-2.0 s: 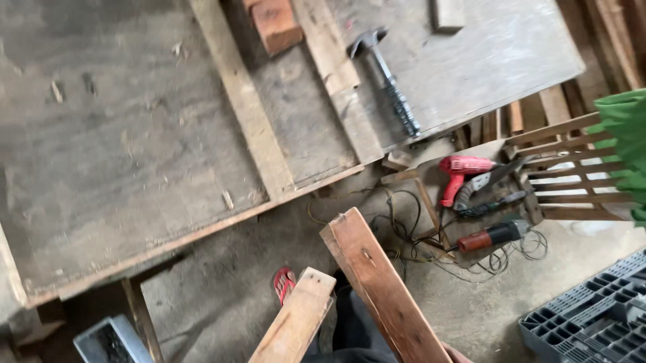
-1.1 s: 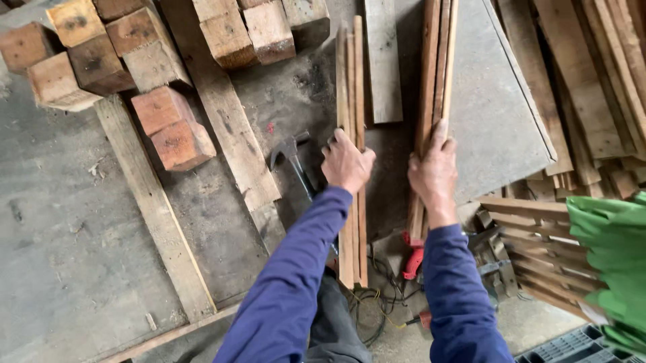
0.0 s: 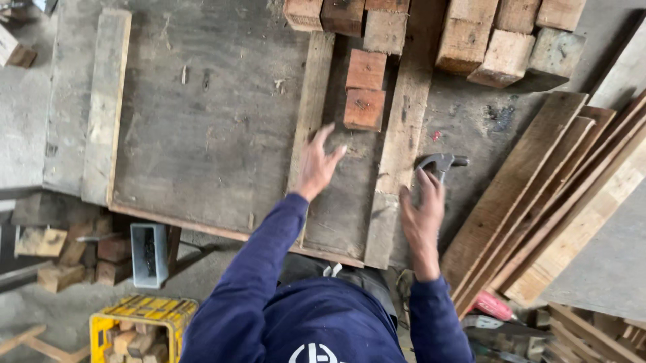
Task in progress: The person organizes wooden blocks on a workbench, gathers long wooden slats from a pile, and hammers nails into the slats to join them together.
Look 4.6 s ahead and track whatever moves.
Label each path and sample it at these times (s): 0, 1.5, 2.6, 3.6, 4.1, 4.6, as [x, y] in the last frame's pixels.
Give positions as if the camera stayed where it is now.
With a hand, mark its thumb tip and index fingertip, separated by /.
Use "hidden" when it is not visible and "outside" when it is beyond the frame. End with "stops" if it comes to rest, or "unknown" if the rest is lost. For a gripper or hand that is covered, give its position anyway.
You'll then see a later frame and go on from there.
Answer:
reddish wooden block with a bent nail: [363, 109] [363, 109] [364, 232] [354, 229] [347, 227] [347, 227]
plain reddish wooden block: [365, 71] [274, 196] [277, 199] [277, 199] [275, 208] [278, 202]
left hand: [347, 146]/[335, 124] [292, 213]/[256, 176] [347, 230]/[373, 214] [299, 236]/[295, 225] [256, 218]/[252, 204] [250, 214]/[251, 190]
right hand: [406, 188]/[424, 169] [371, 235]/[402, 205] [356, 263]/[378, 253] [325, 251]/[336, 246] [260, 230]/[268, 192] [257, 219]/[265, 184]

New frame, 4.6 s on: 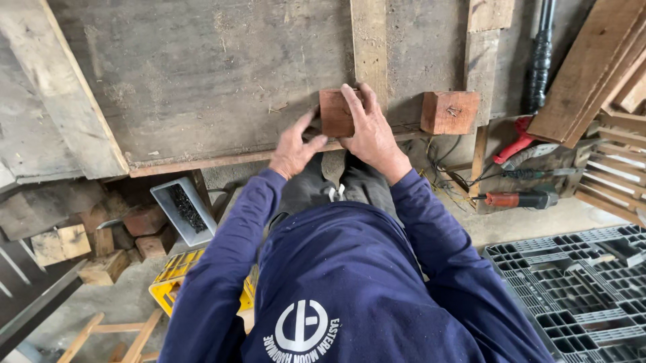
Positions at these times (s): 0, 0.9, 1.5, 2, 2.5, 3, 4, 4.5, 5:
plain reddish wooden block: [339, 112] [319, 122] [334, 122] [338, 118] hidden hidden hidden [343, 117] [329, 120]
gray-brown wooden block: hidden hidden hidden hidden outside outside outside [270, 63] [277, 131]
left hand: [324, 136]/[311, 105] [300, 102]/[307, 89] [311, 113]/[318, 105] [320, 106]/[327, 94] outside outside outside [268, 67]/[237, 44] [281, 136]/[256, 117]
right hand: [341, 138]/[347, 85] [325, 163]/[340, 128] [352, 143]/[357, 126] [361, 132]/[368, 122] [415, 12]/outside outside [436, 11]/outside [310, 106]/[292, 34] [336, 141]/[326, 94]

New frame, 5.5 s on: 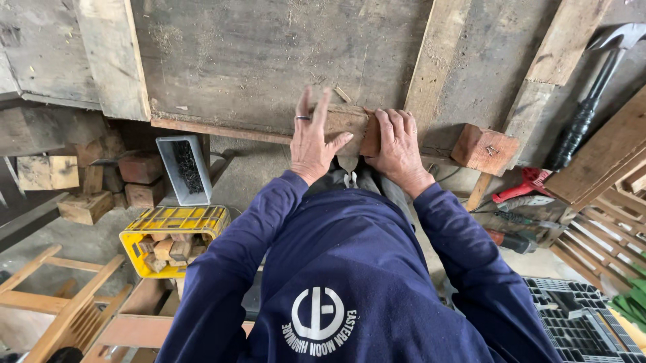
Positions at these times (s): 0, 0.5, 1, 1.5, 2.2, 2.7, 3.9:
reddish wooden block with a bent nail: [485, 149] [485, 149] [485, 149] [485, 149] [485, 149] [485, 149] [509, 168]
plain reddish wooden block: [378, 134] [376, 134] [341, 132] [308, 122] [308, 122] [325, 126] [358, 123]
gray-brown wooden block: [343, 131] [344, 132] [272, 88] [378, 118] [389, 140] [388, 140] [412, 124]
left hand: [353, 137]/[325, 92] [346, 162]/[343, 99] [292, 120]/[240, 67] [370, 154]/[375, 82] [363, 164]/[381, 99] [308, 138]/[333, 103] [415, 182]/[431, 122]
right hand: [369, 156]/[378, 111] [367, 157]/[375, 110] [332, 151]/[336, 103] [346, 199]/[343, 175] [389, 176]/[422, 133] [376, 161]/[388, 116] [505, 195]/[529, 164]

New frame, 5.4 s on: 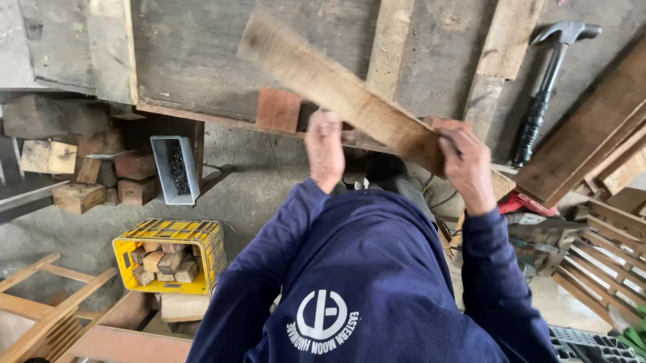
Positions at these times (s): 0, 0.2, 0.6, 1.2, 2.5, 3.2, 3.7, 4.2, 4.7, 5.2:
long rough-sawn wooden slat: [368, 109] [346, 114] [343, 113] [348, 119] [346, 124] [334, 126] [330, 126] [129, 192] stops
left hand: [337, 118]/[339, 132] [296, 119]/[302, 129] [292, 121]/[302, 129] [324, 152]/[310, 132] [433, 165]/[459, 135] [437, 165]/[458, 135] [437, 163]/[459, 136] [438, 176]/[468, 141] [347, 184]/[349, 179] [218, 233]/[217, 228]
right hand: [447, 139]/[446, 129] [403, 116]/[399, 105] [372, 144]/[383, 98] [378, 156]/[389, 111] [451, 165]/[480, 125] [448, 167]/[478, 126] [444, 171]/[477, 127] [450, 179]/[491, 146] [352, 189]/[356, 177] [232, 235]/[225, 224]

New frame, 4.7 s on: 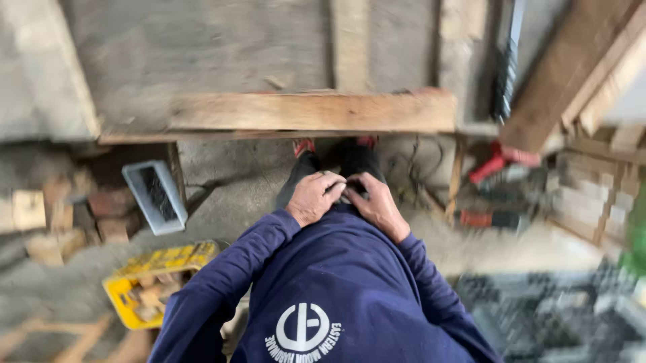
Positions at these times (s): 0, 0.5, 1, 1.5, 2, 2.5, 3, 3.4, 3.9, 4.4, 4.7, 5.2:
handful of dark nails: hidden hidden hidden hidden [122, 236] [132, 236] [136, 249] [143, 244] [139, 243] [136, 246] [130, 248] [139, 246]
left hand: [344, 187]/[345, 182] [215, 250]/[214, 245] [111, 275]/[114, 270] [141, 251]/[138, 246] [105, 241]/[110, 235] [134, 233]/[138, 224] [127, 248]/[129, 237] [131, 243]/[141, 238] [125, 245]/[138, 234] [123, 245]/[132, 238] [126, 248]/[131, 240] [129, 249]/[131, 243]
right hand: [349, 191]/[351, 179] [230, 251]/[221, 240] [99, 280]/[91, 276] [143, 241]/[129, 238] [140, 236]/[135, 233] [125, 236]/[115, 230] [138, 232]/[130, 226] [132, 226]/[132, 225] [137, 239]/[139, 238] [134, 242]/[135, 241] [126, 244]/[124, 242] [126, 246]/[128, 243]

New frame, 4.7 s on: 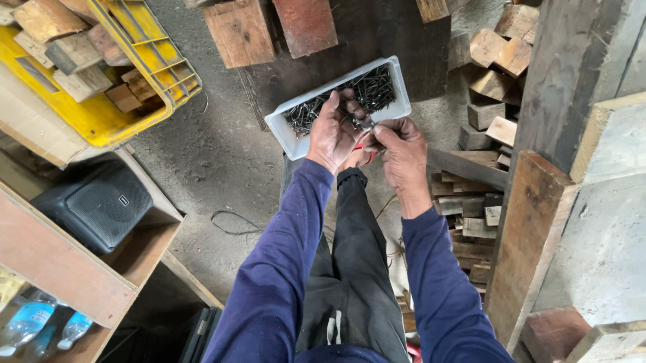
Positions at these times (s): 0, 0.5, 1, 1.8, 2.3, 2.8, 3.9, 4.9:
handful of dark nails: [355, 119] [343, 112] [383, 99] [416, 113] [423, 114] [419, 112] [484, 306] outside
left hand: [335, 92]/[349, 96] [324, 86]/[338, 89] [362, 76]/[376, 88] [394, 84]/[413, 96] [414, 74]/[425, 91] [424, 73]/[432, 98] [502, 302]/[488, 308] outside
right hand: [377, 129]/[381, 126] [365, 120]/[366, 118] [380, 128]/[387, 128] [412, 134]/[423, 135] [419, 139]/[433, 126] [431, 169]/[450, 149] [488, 335]/[496, 334] [521, 339]/[530, 350]

